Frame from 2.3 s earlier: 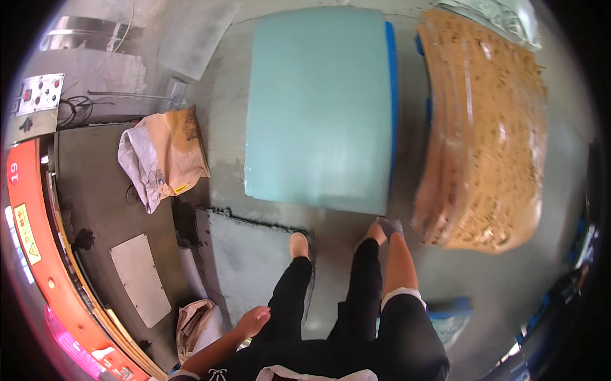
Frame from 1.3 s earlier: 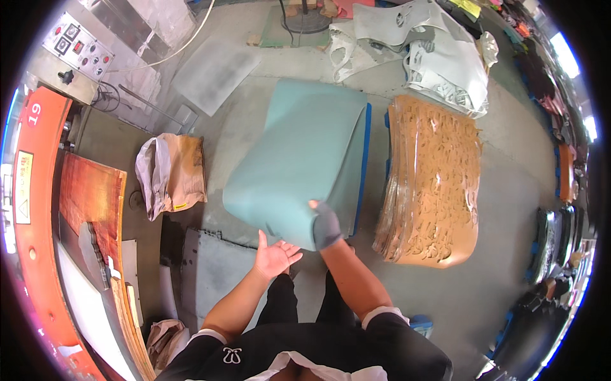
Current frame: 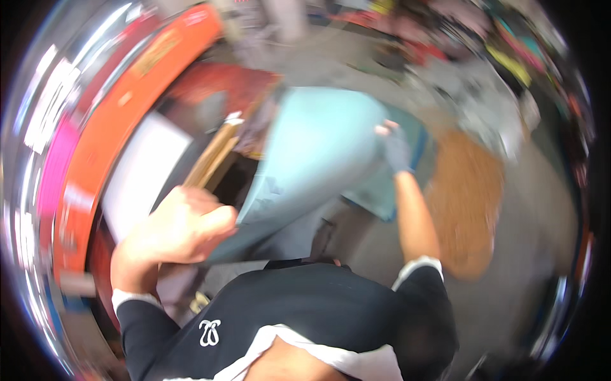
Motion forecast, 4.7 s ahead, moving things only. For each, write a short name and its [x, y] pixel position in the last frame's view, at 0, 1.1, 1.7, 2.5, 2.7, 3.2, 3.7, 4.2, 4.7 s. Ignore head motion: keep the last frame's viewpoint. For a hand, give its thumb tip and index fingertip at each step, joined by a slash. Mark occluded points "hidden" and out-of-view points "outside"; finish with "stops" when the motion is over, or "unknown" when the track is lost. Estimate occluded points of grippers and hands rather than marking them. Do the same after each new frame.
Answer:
teal material sheet: [310, 157] [198, 183] [200, 191] [190, 193] [189, 190] [181, 188] stops
left hand: [226, 232]/[213, 228] [132, 221]/[121, 211] [148, 262]/[149, 264] [133, 249]/[135, 251] [135, 248]/[136, 250] [134, 244]/[136, 244] stops
right hand: [381, 132]/[388, 124] [207, 142]/[214, 126] [221, 142]/[233, 133] [202, 137]/[210, 134] [201, 138]/[209, 133] [94, 182]/[92, 176] [54, 234]/[46, 233] [56, 241]/[48, 240] [101, 211]/[100, 203]

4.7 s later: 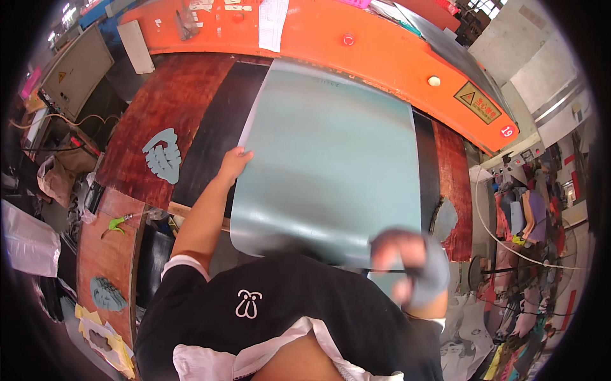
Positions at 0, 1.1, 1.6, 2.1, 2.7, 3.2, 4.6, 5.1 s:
teal material sheet: [332, 160] [326, 147] [332, 144] [333, 148] [332, 134] [331, 130] [333, 138] [336, 143]
left hand: [251, 154]/[249, 155] [247, 122]/[243, 105] [215, 173]/[212, 177] [224, 159]/[219, 161] [242, 140]/[236, 134] [245, 143]/[241, 147] [253, 183]/[251, 166] [248, 177]/[245, 162]
right hand: [390, 284]/[390, 250] [402, 177]/[412, 177] [404, 202]/[409, 204] [404, 195]/[403, 199] [413, 174]/[413, 180] [413, 184]/[417, 192] [404, 206]/[415, 203] [412, 205]/[424, 201]

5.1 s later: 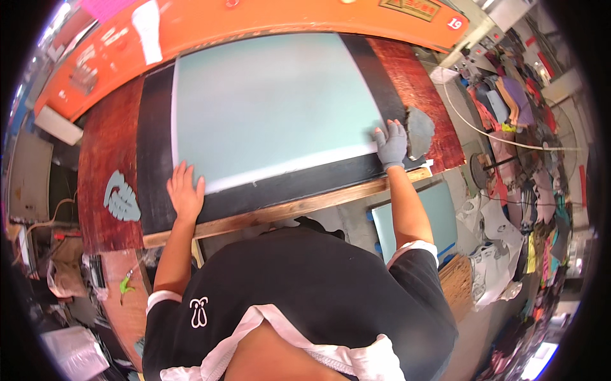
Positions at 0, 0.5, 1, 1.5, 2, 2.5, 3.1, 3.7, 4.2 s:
teal material sheet: [272, 103] [270, 99] [270, 99] [270, 99] [270, 99] [270, 99] [270, 99] [270, 99] [258, 107]
gray shaped cutting die: [419, 131] [414, 133] [418, 127] [221, 128] [203, 136] [201, 137] [203, 139] [202, 139] [190, 139]
wooden sliding press table with black mat: [272, 124] [272, 124] [272, 124] [272, 124] [272, 124] [272, 124] [272, 124] [272, 124] [253, 128]
left hand: [201, 180]/[191, 167] [292, 175]/[290, 154] [259, 175]/[256, 161] [198, 194]/[198, 187] [184, 146]/[179, 134] [184, 114]/[192, 113] [179, 113]/[187, 111] [181, 119]/[183, 112] [205, 214]/[202, 215]
right hand: [379, 130]/[390, 122] [402, 128]/[422, 124] [412, 117]/[417, 114] [218, 130]/[234, 104] [229, 163]/[235, 129] [225, 183]/[218, 147] [222, 184]/[215, 149] [227, 185]/[224, 152] [287, 188]/[292, 184]

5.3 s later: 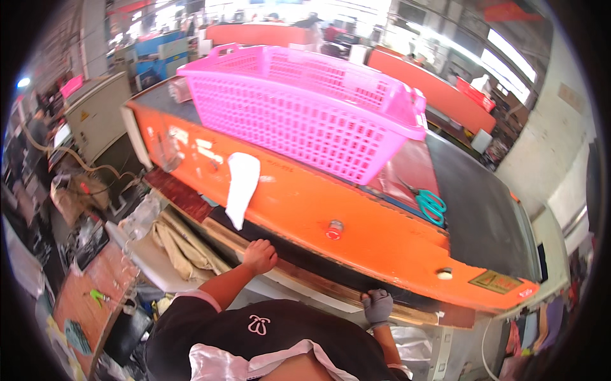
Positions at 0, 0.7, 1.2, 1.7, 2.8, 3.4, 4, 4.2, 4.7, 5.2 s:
teal material sheet: hidden [318, 266] [262, 327] [262, 327] [262, 327] [262, 327] [262, 327] [271, 321] [336, 267] [329, 267]
gray shaped cutting die: hidden [286, 230] [255, 276] [245, 302] [285, 329] [285, 329] [287, 326] [285, 315] [313, 252] [310, 255]
wooden sliding press table with black mat: [310, 267] [294, 265] [272, 306] [260, 325] [260, 325] [260, 325] [264, 327] [269, 321] [316, 277] [319, 265]
left hand: [276, 254]/[271, 254] [272, 284]/[267, 274] [230, 355]/[228, 341] [209, 336]/[211, 324] [209, 344]/[209, 330] unknown
right hand: [371, 291]/[375, 291] [354, 309]/[357, 311] [254, 311]/[278, 296] [227, 305]/[256, 295] [263, 332]/[294, 322] [263, 330]/[292, 322] outside outside [329, 310]/[330, 313] [429, 267]/[424, 267]

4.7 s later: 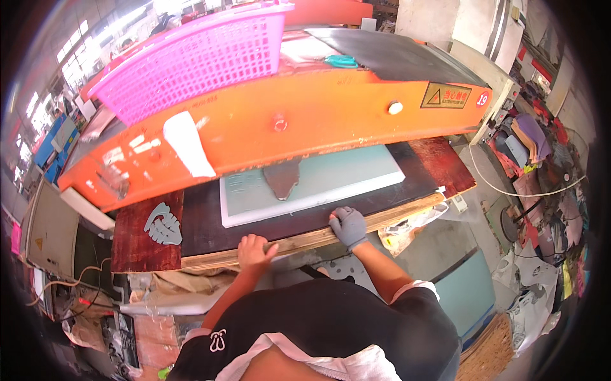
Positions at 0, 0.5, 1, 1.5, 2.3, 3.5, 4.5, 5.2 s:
teal material sheet: [310, 174] [305, 179] [300, 183] [297, 186] [313, 220] stops
gray shaped cutting die: [282, 176] [281, 181] [280, 186] [279, 191] outside [270, 275] [335, 241] [340, 236]
wooden sliding press table with black mat: [301, 195] [295, 184] [279, 201] [270, 214] [294, 265] [299, 249] stops
left hand: [275, 249]/[264, 246] [262, 197]/[256, 201] [269, 209]/[259, 207] [284, 245]/[269, 231] outside [280, 302]/[279, 290] [282, 303]/[281, 293] [284, 314]/[283, 303]
right hand: [334, 216]/[337, 218] [393, 124]/[388, 126] [343, 190]/[345, 191] [352, 206]/[358, 209] [345, 325]/[352, 327] [283, 267]/[299, 238] [331, 247]/[345, 224] [372, 305]/[375, 304]

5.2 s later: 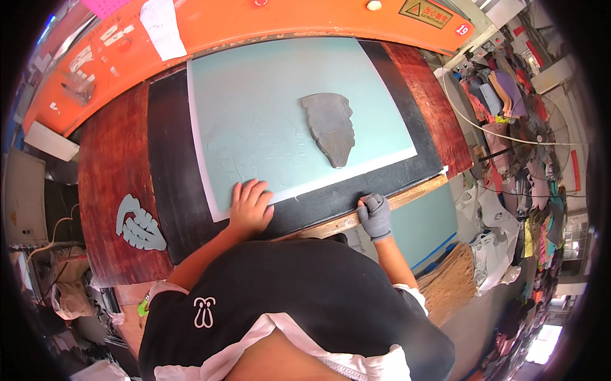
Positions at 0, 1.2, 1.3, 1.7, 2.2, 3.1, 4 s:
teal material sheet: [291, 110] hidden hidden hidden [302, 158] [325, 222] [325, 222]
gray shaped cutting die: [329, 126] hidden hidden hidden [318, 148] [351, 211] [383, 202]
wooden sliding press table with black mat: [286, 135] [297, 165] [293, 160] [300, 159] [306, 183] [325, 239] [325, 239]
left hand: [270, 210]/[270, 197] [267, 192]/[262, 199] [264, 186]/[259, 192] [261, 188]/[258, 191] [289, 228]/[281, 229] [337, 286]/[340, 276] [332, 291]/[338, 285]
right hand: [360, 202]/[363, 200] [408, 113]/[403, 118] [383, 132]/[382, 134] [346, 155]/[350, 152] [365, 188]/[369, 188] [345, 239]/[360, 208] [377, 226]/[390, 203]

